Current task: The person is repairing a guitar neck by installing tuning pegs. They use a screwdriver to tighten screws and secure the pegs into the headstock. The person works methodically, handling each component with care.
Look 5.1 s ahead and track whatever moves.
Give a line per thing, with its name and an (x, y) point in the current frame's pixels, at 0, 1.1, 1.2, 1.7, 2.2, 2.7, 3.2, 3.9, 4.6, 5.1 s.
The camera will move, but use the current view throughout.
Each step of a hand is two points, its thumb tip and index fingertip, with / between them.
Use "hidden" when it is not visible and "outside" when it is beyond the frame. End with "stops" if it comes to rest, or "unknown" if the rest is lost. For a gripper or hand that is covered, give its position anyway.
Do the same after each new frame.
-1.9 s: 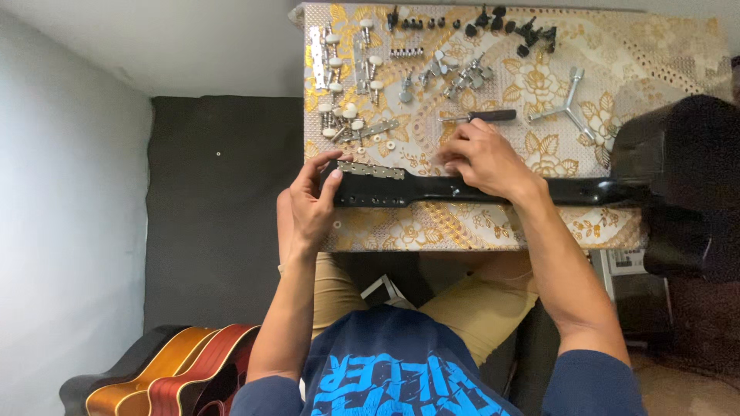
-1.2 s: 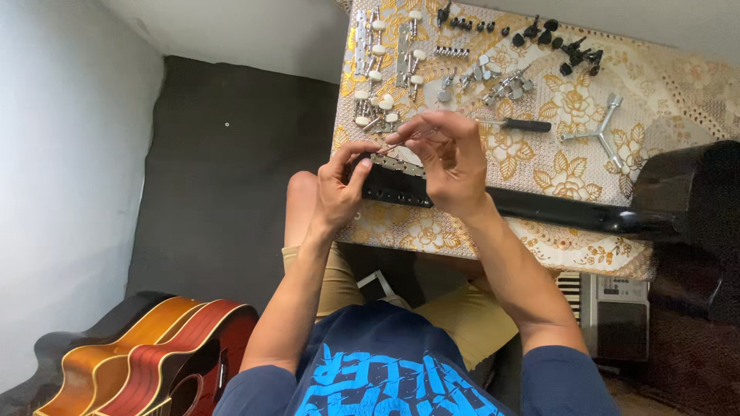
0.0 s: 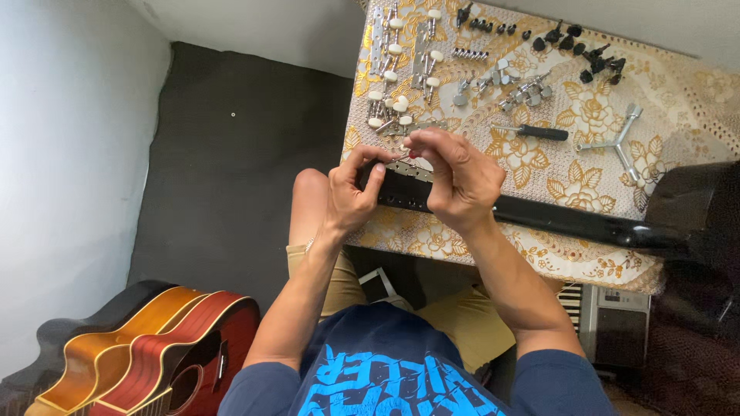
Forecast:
right hand: (425, 148)/(417, 135) (419, 150)/(430, 148) (418, 148)/(426, 147) (404, 154)/(419, 160) (423, 153)/(427, 150) (418, 149)/(427, 154) (427, 150)/(439, 150) (430, 148)/(444, 146) (429, 147)/(443, 147) (426, 156)/(443, 151)

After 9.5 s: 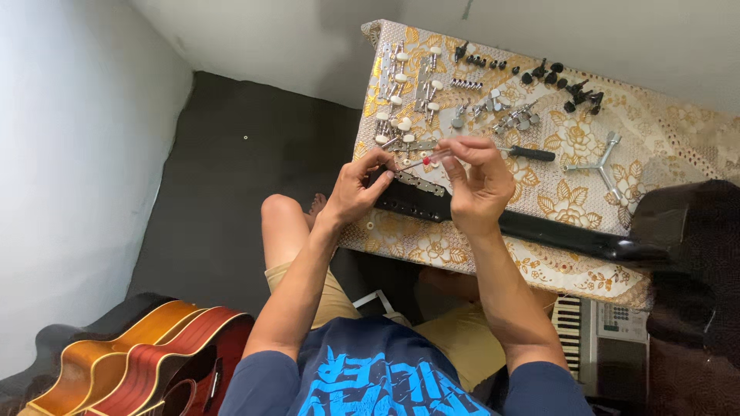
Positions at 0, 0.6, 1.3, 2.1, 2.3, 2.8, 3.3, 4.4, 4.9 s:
small screwdriver with clear and red handle: (427, 161) (422, 160) (414, 161) (412, 164) (411, 163) (415, 162) (418, 157) (416, 155) (411, 155)
right hand: (439, 154)/(445, 146) (433, 154)/(443, 146) (421, 154)/(431, 146) (416, 159)/(423, 151) (415, 159)/(419, 152) (421, 155)/(431, 147) (426, 150)/(431, 142) (421, 146)/(427, 139) (412, 147)/(418, 138)

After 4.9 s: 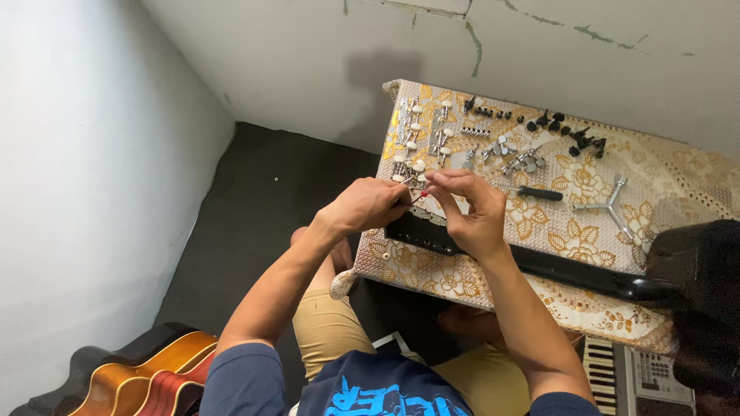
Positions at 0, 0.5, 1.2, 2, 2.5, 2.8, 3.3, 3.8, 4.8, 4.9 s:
right hand: (426, 186)/(430, 178) (436, 185)/(441, 177) (430, 187)/(436, 182) (431, 187)/(428, 182) (429, 190)/(428, 182) (433, 189)/(432, 183) (436, 194)/(439, 184) (440, 190)/(444, 182) stops

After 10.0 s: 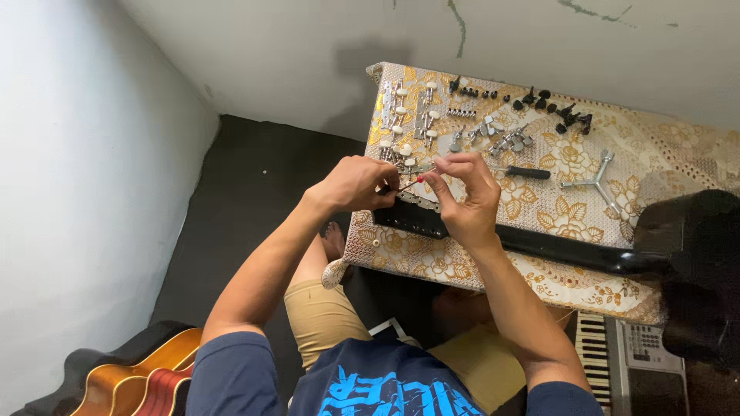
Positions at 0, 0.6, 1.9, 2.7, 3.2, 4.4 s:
small screwdriver with clear and red handle: (421, 179) (422, 181) (422, 181) (421, 181) (422, 180) (444, 170)
right hand: (428, 173)/(436, 163) (429, 176)/(439, 166) (429, 177)/(436, 168) (432, 179)/(437, 167) (434, 176)/(434, 168) (448, 181)/(427, 183)

